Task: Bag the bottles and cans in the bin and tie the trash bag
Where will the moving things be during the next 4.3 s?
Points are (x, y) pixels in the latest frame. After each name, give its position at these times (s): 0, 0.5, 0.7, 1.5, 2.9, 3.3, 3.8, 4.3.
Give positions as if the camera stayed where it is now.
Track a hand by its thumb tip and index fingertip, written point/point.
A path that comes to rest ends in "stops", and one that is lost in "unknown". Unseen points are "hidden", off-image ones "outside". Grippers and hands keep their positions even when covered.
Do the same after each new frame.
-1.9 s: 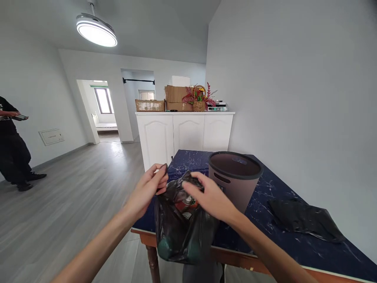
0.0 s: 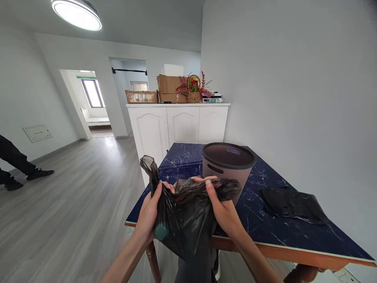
translucent black trash bag filled with bottles and cans: (186, 218) (180, 222) (182, 230) (188, 236) (187, 239) (187, 242) (191, 229) (188, 222)
left hand: (166, 182)/(169, 191) (166, 182)/(167, 196) (180, 189)/(180, 203) (182, 192)/(179, 207) (184, 190)/(187, 204) (181, 184)/(184, 193) (168, 197)/(170, 204) (169, 208)/(172, 214)
right hand: (206, 183)/(196, 178) (195, 174)/(196, 187) (187, 188)/(185, 192) (198, 179)/(195, 192) (198, 201)/(183, 191) (204, 206)/(184, 200) (227, 224)/(216, 229) (182, 257)/(183, 236)

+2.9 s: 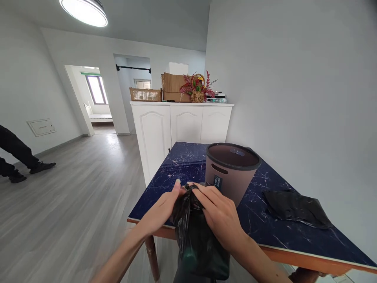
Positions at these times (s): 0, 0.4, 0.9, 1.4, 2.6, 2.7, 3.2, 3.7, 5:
translucent black trash bag filled with bottles and cans: (196, 236) (196, 239) (198, 226) (195, 220) (323, 189) (307, 173) (266, 161) (273, 163) (286, 167)
empty black trash bag: (296, 209) (296, 209) (296, 209) (296, 209) (296, 209) (296, 209) (296, 209) (296, 209) (270, 213)
left hand: (189, 188)/(192, 203) (187, 182)/(188, 191) (172, 194)/(173, 201) (173, 206)/(176, 212) (185, 192)/(185, 197) (189, 192)/(189, 197) (193, 195)/(193, 203) (194, 195)/(193, 202) (192, 194)/(189, 201)
right hand: (203, 199)/(188, 190) (209, 205)/(188, 198) (231, 224)/(219, 228) (184, 254)/(186, 234) (353, 182)/(351, 186) (320, 164)/(321, 163) (268, 160)/(271, 159) (262, 172)/(270, 164) (269, 221)/(261, 212)

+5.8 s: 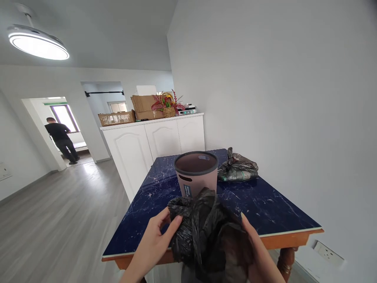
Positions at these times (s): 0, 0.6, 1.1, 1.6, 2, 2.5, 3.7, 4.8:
empty black trash bag: (209, 236) (180, 231) (169, 222) (175, 234) (154, 231) (157, 258) (149, 217) (190, 174)
left hand: (182, 215)/(184, 221) (147, 196)/(153, 192) (149, 203)/(147, 204) (158, 220)/(158, 232) (121, 202)/(121, 199) (130, 241)/(112, 223) (116, 190)/(130, 162) (158, 160)/(165, 164)
right hand: (240, 222)/(225, 207) (214, 220)/(212, 232) (199, 205)/(199, 213) (195, 199)/(197, 192) (204, 226)/(189, 212) (218, 210)/(209, 200) (169, 197)/(162, 169) (202, 165)/(196, 162)

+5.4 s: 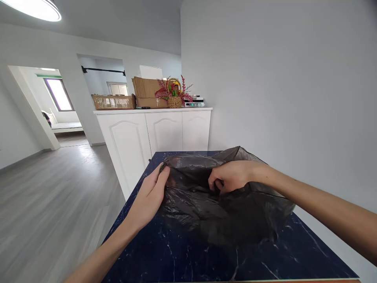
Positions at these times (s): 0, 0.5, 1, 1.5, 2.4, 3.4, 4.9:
empty black trash bag: (224, 197) (215, 186) (213, 186) (216, 191) (213, 193) (296, 214) (315, 205)
pink waste bin with gray rim: (209, 217) (209, 217) (209, 217) (209, 217) (209, 217) (279, 235) (287, 225)
left hand: (171, 164)/(178, 175) (173, 163)/(178, 170) (175, 162)/(178, 171) (169, 169)/(176, 171) (178, 223)/(169, 194) (168, 217)/(168, 207) (171, 231)/(173, 214)
right hand: (223, 192)/(213, 194) (202, 178)/(200, 179) (209, 176)/(203, 152) (238, 212)/(228, 160) (249, 208)/(254, 166) (306, 223)/(299, 211) (220, 235)/(221, 217)

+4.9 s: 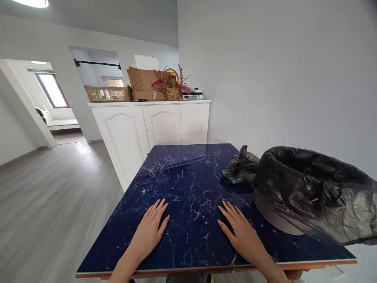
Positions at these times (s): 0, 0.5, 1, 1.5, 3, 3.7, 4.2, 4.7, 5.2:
translucent black trash bag filled with bottles and cans: (242, 171) (242, 171) (242, 171) (242, 171) (242, 171) (241, 164) (234, 170) (188, 178) (181, 182)
left hand: (168, 220)/(170, 204) (168, 221)/(170, 204) (167, 221)/(170, 203) (167, 221)/(169, 202) (165, 217)/(168, 203) (163, 220)/(167, 203) (164, 221)/(168, 205) (165, 221)/(169, 205) (168, 190)/(169, 186)
right hand: (218, 222)/(219, 206) (219, 222)/(219, 206) (219, 220)/(219, 206) (219, 219)/(219, 205) (220, 218)/(217, 205) (229, 167)/(235, 163) (222, 175)/(223, 172) (194, 187)/(189, 184) (206, 173)/(201, 177)

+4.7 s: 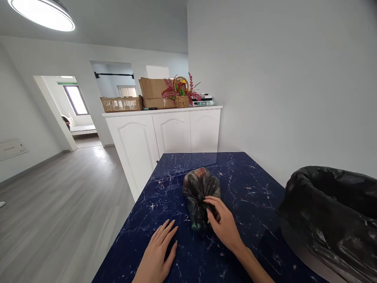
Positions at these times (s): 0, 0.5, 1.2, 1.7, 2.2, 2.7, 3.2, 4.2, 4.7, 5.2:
translucent black trash bag filled with bottles and cans: (201, 195) (194, 198) (194, 192) (192, 196) (192, 195) (192, 196) (191, 196) (194, 197) (191, 196) (191, 202)
left hand: (176, 245)/(181, 225) (180, 208)/(181, 203) (186, 204)/(186, 195) (186, 204)/(188, 202) (184, 203)/(186, 202) (179, 200)/(180, 201) (179, 202)/(179, 193) (174, 202)/(169, 198) (191, 223)/(191, 232) (194, 238)/(189, 252)
right hand: (208, 208)/(203, 203) (221, 190)/(216, 194) (203, 203)/(199, 199) (202, 206)/(199, 201) (202, 204)/(199, 196) (206, 200)/(206, 202) (202, 206)/(199, 193) (217, 197)/(217, 192) (201, 226)/(188, 209) (204, 221)/(200, 222)

